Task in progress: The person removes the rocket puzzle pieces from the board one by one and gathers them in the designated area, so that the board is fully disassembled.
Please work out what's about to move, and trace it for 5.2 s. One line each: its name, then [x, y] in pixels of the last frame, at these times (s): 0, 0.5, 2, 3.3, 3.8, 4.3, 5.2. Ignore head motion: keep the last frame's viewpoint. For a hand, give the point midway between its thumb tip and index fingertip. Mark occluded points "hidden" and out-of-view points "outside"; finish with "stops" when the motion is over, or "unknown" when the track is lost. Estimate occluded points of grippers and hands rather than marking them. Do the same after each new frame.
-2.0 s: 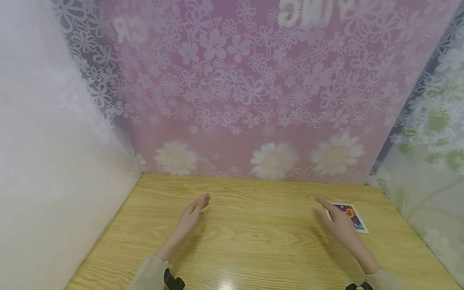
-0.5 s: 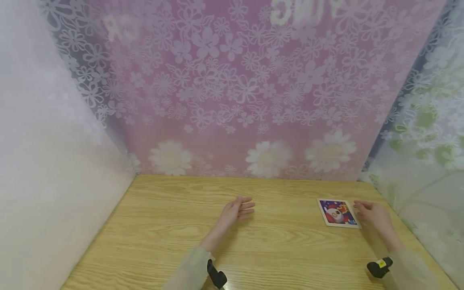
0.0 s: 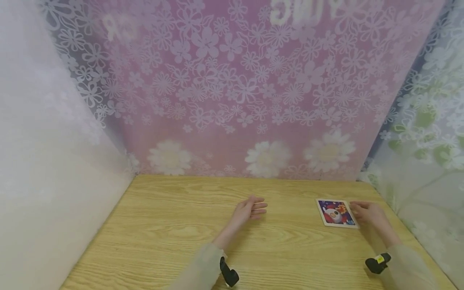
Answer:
wooden jigsaw puzzle board: [336, 213] [334, 214] [321, 219] [309, 221] [305, 221] [299, 222] [289, 222]
left hand: [264, 196] [278, 201] [300, 211] [293, 210] [288, 210] [283, 211] [272, 212]
right hand: [356, 202] [350, 203] [336, 207] [329, 213] [323, 212] [318, 213] [308, 215]

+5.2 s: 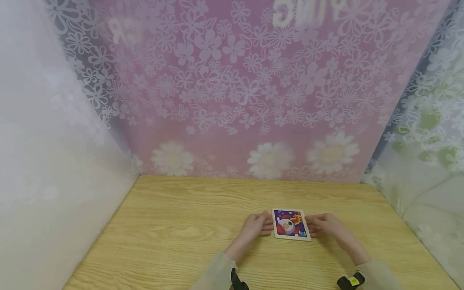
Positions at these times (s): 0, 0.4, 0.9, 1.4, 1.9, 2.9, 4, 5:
wooden jigsaw puzzle board: [291, 224] [288, 225] [282, 225] [278, 225] [272, 225] [260, 227] [257, 228] [256, 229]
left hand: [274, 213] [270, 213] [265, 213] [260, 213] [255, 214] [244, 217] [241, 218] [240, 214]
right hand: [311, 217] [308, 218] [302, 219] [298, 219] [292, 219] [280, 221] [279, 222] [266, 228]

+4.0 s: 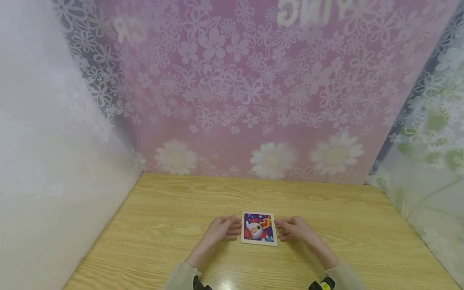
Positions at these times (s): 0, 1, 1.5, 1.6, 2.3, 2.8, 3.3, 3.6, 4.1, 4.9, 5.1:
left hand: [243, 218] [241, 214] [244, 209] [245, 208] [251, 209] [252, 210] [252, 210] [253, 208] [256, 212] stops
right hand: [281, 222] [268, 228] [260, 234] [260, 234] [261, 235] [260, 239] stops

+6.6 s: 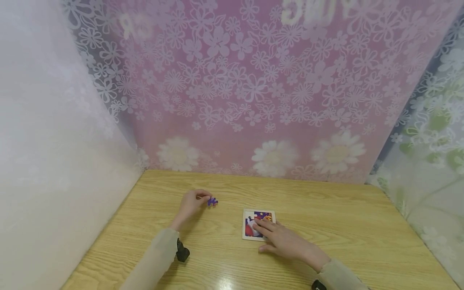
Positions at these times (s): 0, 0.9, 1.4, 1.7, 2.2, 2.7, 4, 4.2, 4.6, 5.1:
purple corner puzzle piece: [212, 201] [188, 197] stops
left hand: [216, 196] [192, 193] [191, 194] [193, 195] [194, 197] [198, 187] [239, 197] [243, 199] [252, 201] [260, 206]

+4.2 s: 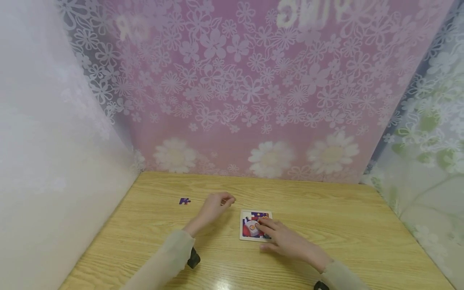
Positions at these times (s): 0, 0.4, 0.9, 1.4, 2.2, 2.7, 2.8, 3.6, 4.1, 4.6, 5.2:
red and purple puzzle piece: [256, 216] [256, 216] [256, 216] [256, 216] [257, 215] [256, 214] [256, 214] [257, 215] [258, 215] [257, 214] [244, 210]
left hand: [240, 199] [249, 202] [257, 206] [259, 209] [262, 210] [260, 209] [260, 209] [263, 211] [263, 211] [261, 209] [248, 205]

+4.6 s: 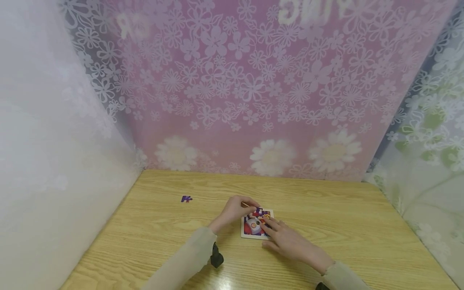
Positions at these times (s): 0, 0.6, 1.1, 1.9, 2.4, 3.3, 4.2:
red and purple puzzle piece: [258, 212] [245, 208] [233, 204] [213, 199] [205, 195] stops
left hand: [262, 207] [249, 203] [237, 199] [218, 194] [209, 190] [211, 196] [212, 197]

